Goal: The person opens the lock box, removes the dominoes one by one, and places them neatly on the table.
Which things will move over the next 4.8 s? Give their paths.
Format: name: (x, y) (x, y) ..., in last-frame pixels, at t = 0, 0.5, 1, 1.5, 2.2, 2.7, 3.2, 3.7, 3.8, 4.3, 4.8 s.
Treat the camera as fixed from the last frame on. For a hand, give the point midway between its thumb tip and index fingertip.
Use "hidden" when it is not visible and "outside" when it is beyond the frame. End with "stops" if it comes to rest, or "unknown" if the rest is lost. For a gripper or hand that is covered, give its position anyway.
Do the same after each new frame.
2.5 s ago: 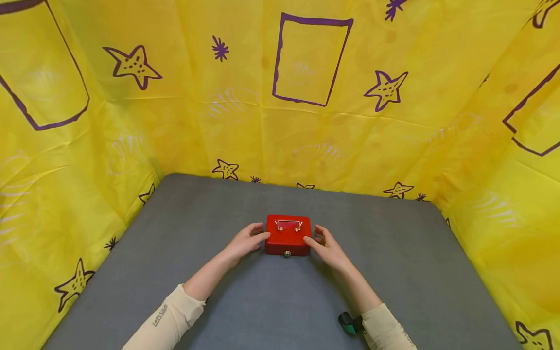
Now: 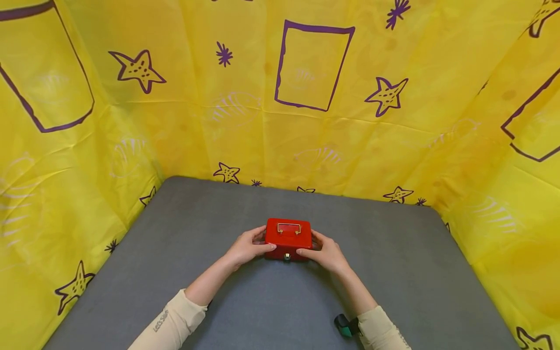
left hand: (268, 237) (268, 235) (267, 232) (266, 230) (266, 227) stops
right hand: (300, 240) (301, 239) (301, 236) (302, 234) (300, 233) (301, 232) (302, 231) (309, 232) (313, 232) (329, 239) (328, 246)

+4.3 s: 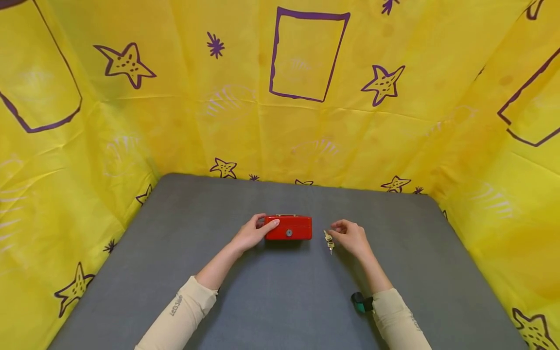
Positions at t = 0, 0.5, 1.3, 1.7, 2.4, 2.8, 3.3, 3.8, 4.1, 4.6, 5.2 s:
small silver keys on a ring: (329, 241) (329, 241) (327, 243) (324, 245) (321, 236) (318, 237) (304, 238) (293, 240) (293, 240) stops
right hand: (329, 232) (327, 239) (327, 243) (324, 241) (319, 239) (316, 239) (304, 244) (293, 244) (292, 243) (289, 240) (287, 236)

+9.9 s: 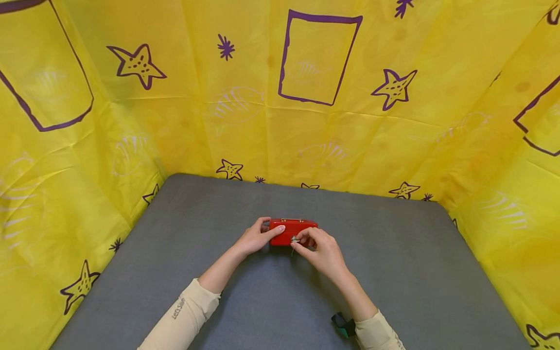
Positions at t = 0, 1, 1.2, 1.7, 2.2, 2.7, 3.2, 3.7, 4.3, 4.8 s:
red metal lock box: (293, 232) (293, 232) (293, 232) (293, 232) (293, 232) (294, 234) (294, 234) (294, 238) (293, 242) (293, 245)
small silver keys on a ring: (294, 242) (294, 243) (293, 244) (294, 244) (294, 244) (294, 245) (294, 247) (294, 254) (293, 264) (291, 273)
left hand: (273, 225) (272, 225) (272, 225) (272, 225) (273, 225) (273, 226) (273, 227) (273, 231) (272, 240) (273, 245)
right hand: (292, 246) (292, 246) (295, 244) (308, 231) (308, 229) (306, 230) (306, 233) (307, 237) (306, 245) (306, 251)

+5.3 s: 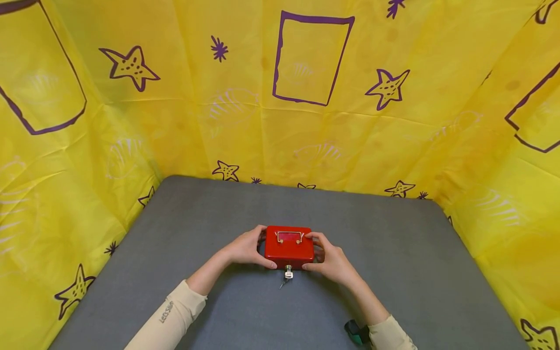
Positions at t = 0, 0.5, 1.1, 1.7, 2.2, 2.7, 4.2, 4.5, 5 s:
right hand: (301, 253) (302, 251) (300, 247) (300, 246) (300, 246) (299, 245) (303, 225) (302, 220) (305, 216)

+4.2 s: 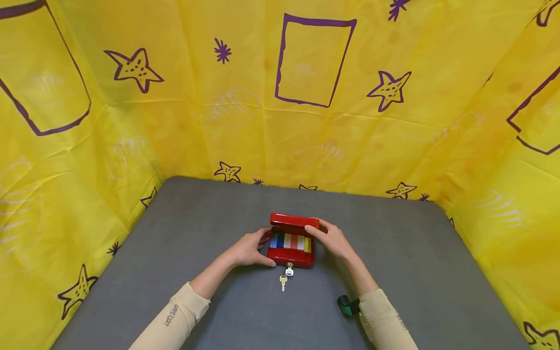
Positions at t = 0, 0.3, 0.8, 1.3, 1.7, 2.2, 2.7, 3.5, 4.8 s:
right hand: (305, 226) (304, 221) (306, 216) (305, 217) (308, 214) (310, 214) (310, 214) (313, 217) (277, 239)

